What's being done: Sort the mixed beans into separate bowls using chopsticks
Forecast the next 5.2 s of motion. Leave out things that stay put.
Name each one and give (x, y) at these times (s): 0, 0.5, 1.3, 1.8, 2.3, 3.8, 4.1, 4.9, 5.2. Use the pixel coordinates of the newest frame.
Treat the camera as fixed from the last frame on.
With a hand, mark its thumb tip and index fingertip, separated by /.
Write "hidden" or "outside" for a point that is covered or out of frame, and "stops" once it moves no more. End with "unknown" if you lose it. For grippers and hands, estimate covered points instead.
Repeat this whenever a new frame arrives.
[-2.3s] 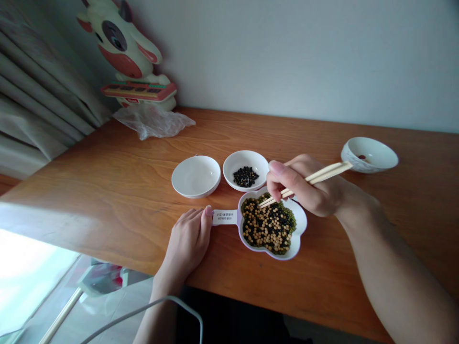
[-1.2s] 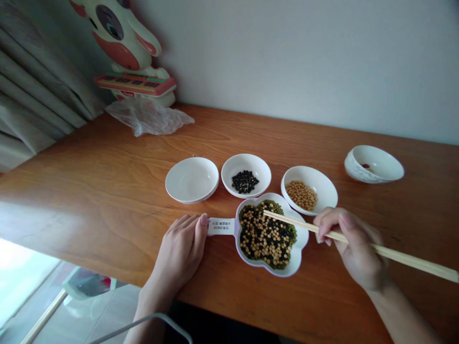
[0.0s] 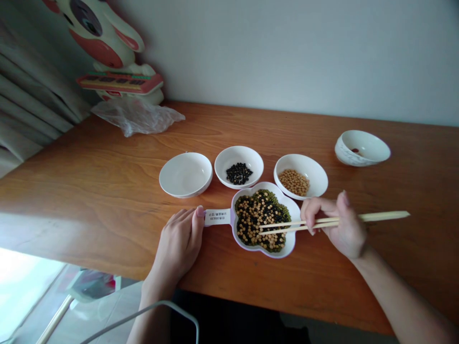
pair of wooden chopsticks: (334, 222) (339, 218) (403, 206) (363, 224) (335, 224) (344, 221) (335, 227) (342, 227) (340, 225)
right hand: (347, 192)/(313, 231) (355, 187)/(324, 225) outside/(375, 198) (379, 196)/(330, 227) (345, 202)/(304, 226) (361, 194)/(317, 224) (348, 204)/(304, 228) (351, 200)/(310, 228) (351, 198)/(311, 228)

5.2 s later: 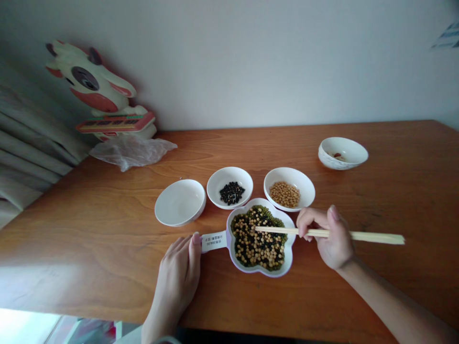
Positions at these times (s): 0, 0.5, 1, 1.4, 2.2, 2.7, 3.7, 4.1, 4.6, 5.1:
pair of wooden chopsticks: (329, 234) (324, 235) (322, 235) (321, 234) (317, 236) (316, 235) (324, 234) (334, 234) (377, 220) (390, 211)
yellow soybean: hidden hidden hidden hidden hidden hidden hidden (255, 228) (284, 195) hidden
right hand: (333, 207)/(305, 240) (332, 209)/(300, 240) (330, 208)/(298, 238) (327, 208)/(299, 239) (326, 213)/(292, 240) (324, 211)/(292, 239) (330, 207)/(299, 239) (344, 206)/(306, 238) (430, 195)/(355, 216) (443, 187)/(363, 204)

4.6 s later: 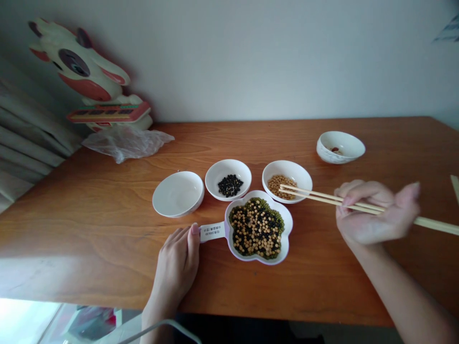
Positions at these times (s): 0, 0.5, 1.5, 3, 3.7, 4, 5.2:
pair of wooden chopsticks: (372, 209) (384, 202) (312, 225) (363, 215) (354, 219) (323, 225) (309, 228)
right hand: (423, 185)/(350, 206) (435, 177)/(359, 195) (311, 205)/(285, 226) (403, 193)/(337, 209) (366, 193)/(319, 214) (328, 201)/(293, 225) (300, 211)/(282, 226)

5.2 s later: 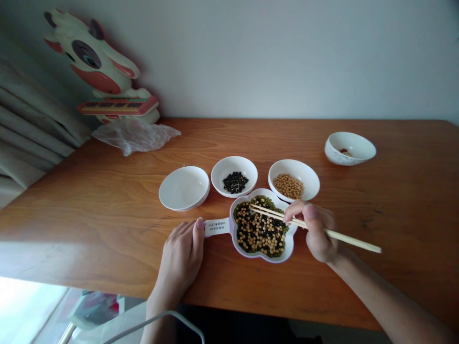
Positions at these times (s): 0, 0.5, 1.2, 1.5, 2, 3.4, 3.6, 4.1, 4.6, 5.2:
pair of wooden chopsticks: (316, 228) (319, 230) (319, 228) (318, 229) (319, 231) (328, 229) (354, 235) (396, 229) (366, 234) (330, 230)
yellow soybean: hidden hidden hidden hidden hidden (254, 209) (263, 196) hidden hidden hidden
right hand: (307, 210)/(287, 225) (307, 211)/(290, 226) (312, 208)/(290, 224) (311, 211)/(289, 226) (317, 214)/(290, 228) (323, 207)/(297, 225) (360, 212)/(314, 224) (438, 219)/(355, 209) (371, 211)/(321, 222) (319, 210)/(299, 224)

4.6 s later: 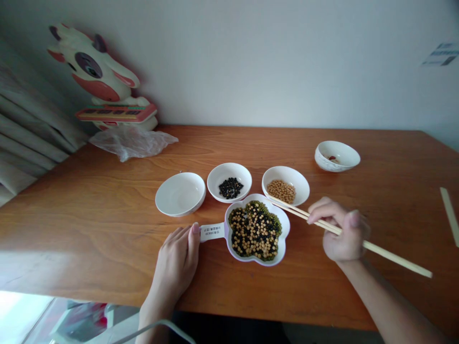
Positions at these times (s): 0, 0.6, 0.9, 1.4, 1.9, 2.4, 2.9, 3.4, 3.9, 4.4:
pair of wooden chopsticks: (349, 236) (318, 233) (322, 236) (319, 236) (319, 236) (357, 250) (366, 237) (309, 238) stops
right hand: (352, 214)/(310, 226) (308, 214)/(290, 229) (313, 217)/(291, 230) (311, 218)/(290, 230) (304, 216)/(289, 228) (355, 233)/(312, 230) (379, 220)/(323, 216) (295, 222)/(284, 232) (296, 220)/(285, 231) (291, 223)/(283, 232)

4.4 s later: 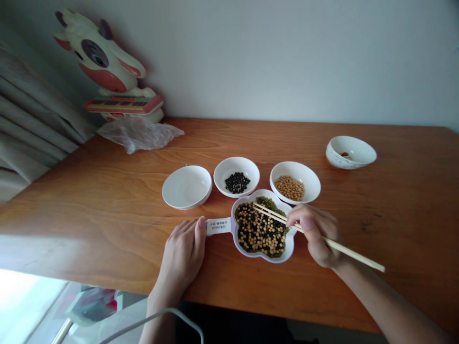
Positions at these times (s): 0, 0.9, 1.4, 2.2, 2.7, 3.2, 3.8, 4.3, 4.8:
right hand: (300, 221)/(291, 230) (310, 219)/(293, 230) (305, 223)/(287, 231) (300, 217)/(289, 231) (311, 220)/(293, 231) (312, 221)/(291, 230) (303, 226)/(288, 232) (306, 222)/(288, 232) (312, 228)/(288, 233)

